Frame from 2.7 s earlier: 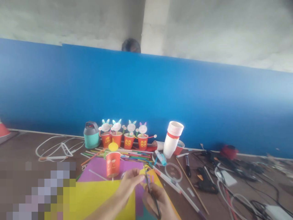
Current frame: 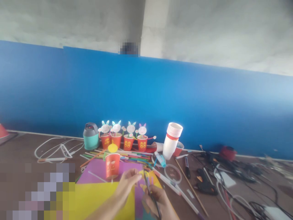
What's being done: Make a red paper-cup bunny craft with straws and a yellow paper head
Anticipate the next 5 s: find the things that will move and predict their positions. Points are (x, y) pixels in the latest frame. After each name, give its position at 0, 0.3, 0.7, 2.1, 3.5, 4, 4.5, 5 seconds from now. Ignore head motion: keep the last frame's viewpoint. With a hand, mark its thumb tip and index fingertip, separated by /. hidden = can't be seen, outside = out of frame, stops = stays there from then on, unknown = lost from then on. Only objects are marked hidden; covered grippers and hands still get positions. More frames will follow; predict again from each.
black-handled scissors: (149, 193) (149, 192) (149, 193) (149, 190) (149, 191) (150, 192) (149, 192) (155, 189)
right hand: (144, 193)/(146, 199) (144, 193)/(147, 199) (142, 195)/(145, 200) (145, 192)/(146, 196) (144, 193)/(148, 199) (144, 192)/(146, 198) (144, 191)/(146, 198) (147, 184)/(148, 185)

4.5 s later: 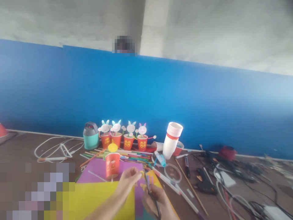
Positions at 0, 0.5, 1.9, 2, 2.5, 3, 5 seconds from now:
black-handled scissors: (149, 191) (155, 189) (160, 186) (160, 186) (159, 187) (156, 189) (157, 194)
left hand: (144, 174)/(139, 178) (143, 172)/(140, 175) (143, 199)/(151, 195) (143, 198)/(151, 194) (144, 187)/(153, 183) (107, 145)/(106, 140) (135, 168)/(139, 171)
right hand: (144, 191)/(146, 197) (147, 184)/(148, 184) (161, 188)/(164, 192) (161, 187)/(165, 191) (159, 188)/(160, 189) (158, 192)/(155, 186) (165, 163)/(159, 156)

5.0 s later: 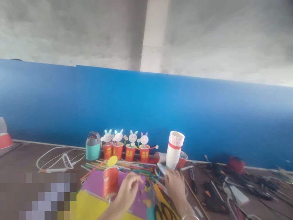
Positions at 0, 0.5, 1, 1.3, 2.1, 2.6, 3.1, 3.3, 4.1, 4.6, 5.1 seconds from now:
black-handled scissors: (163, 208) (163, 208) (161, 197) (161, 191) (150, 184) (150, 185) (153, 184) stops
blue and white glue tube: (163, 169) (139, 173) (137, 178) (136, 178) (138, 179) (137, 179) stops
left hand: (137, 182)/(142, 184) (145, 180)/(147, 178) (139, 182)/(140, 184) (141, 179)/(139, 182) (141, 183)/(139, 185) (140, 183)/(139, 185) (142, 182)/(140, 187) (142, 181)/(140, 185) (141, 182)/(140, 184) (140, 181)/(138, 184) (138, 179)/(137, 183)
right hand: (168, 175)/(162, 168) (149, 185)/(146, 182) (162, 207)/(155, 202) (166, 199)/(158, 191) (153, 189)/(147, 179) (153, 188)/(149, 183) (151, 186)/(150, 184) (151, 187)/(150, 181) (153, 186)/(151, 182) (152, 186)/(151, 183) (156, 185)/(151, 180)

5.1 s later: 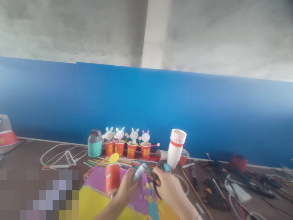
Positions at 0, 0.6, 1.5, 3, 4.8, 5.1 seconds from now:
black-handled scissors: (154, 180) (155, 180) (169, 177) (180, 188) (181, 194) (181, 194)
right hand: (158, 181)/(153, 176) (157, 182)/(153, 177) (173, 180)/(168, 177) (183, 193)/(178, 189) (167, 181)/(164, 185) (171, 177)/(167, 178)

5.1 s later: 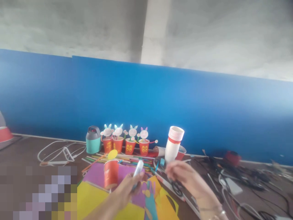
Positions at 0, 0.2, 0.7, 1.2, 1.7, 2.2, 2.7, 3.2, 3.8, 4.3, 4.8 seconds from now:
small yellow paper piece: hidden hidden hidden hidden (145, 174) (139, 165) (140, 167) hidden hidden hidden hidden
blue and white glue tube: (137, 173) (136, 171) (142, 174) (154, 169) (155, 169) (146, 171) (145, 172) (150, 174) (154, 176) (150, 181) (150, 182)
right hand: (168, 173)/(165, 174) (149, 177)/(149, 175) (145, 169)/(143, 171) (146, 170)/(148, 174) (149, 172)/(151, 179) (145, 169)/(144, 173) (145, 174)/(143, 174) unknown

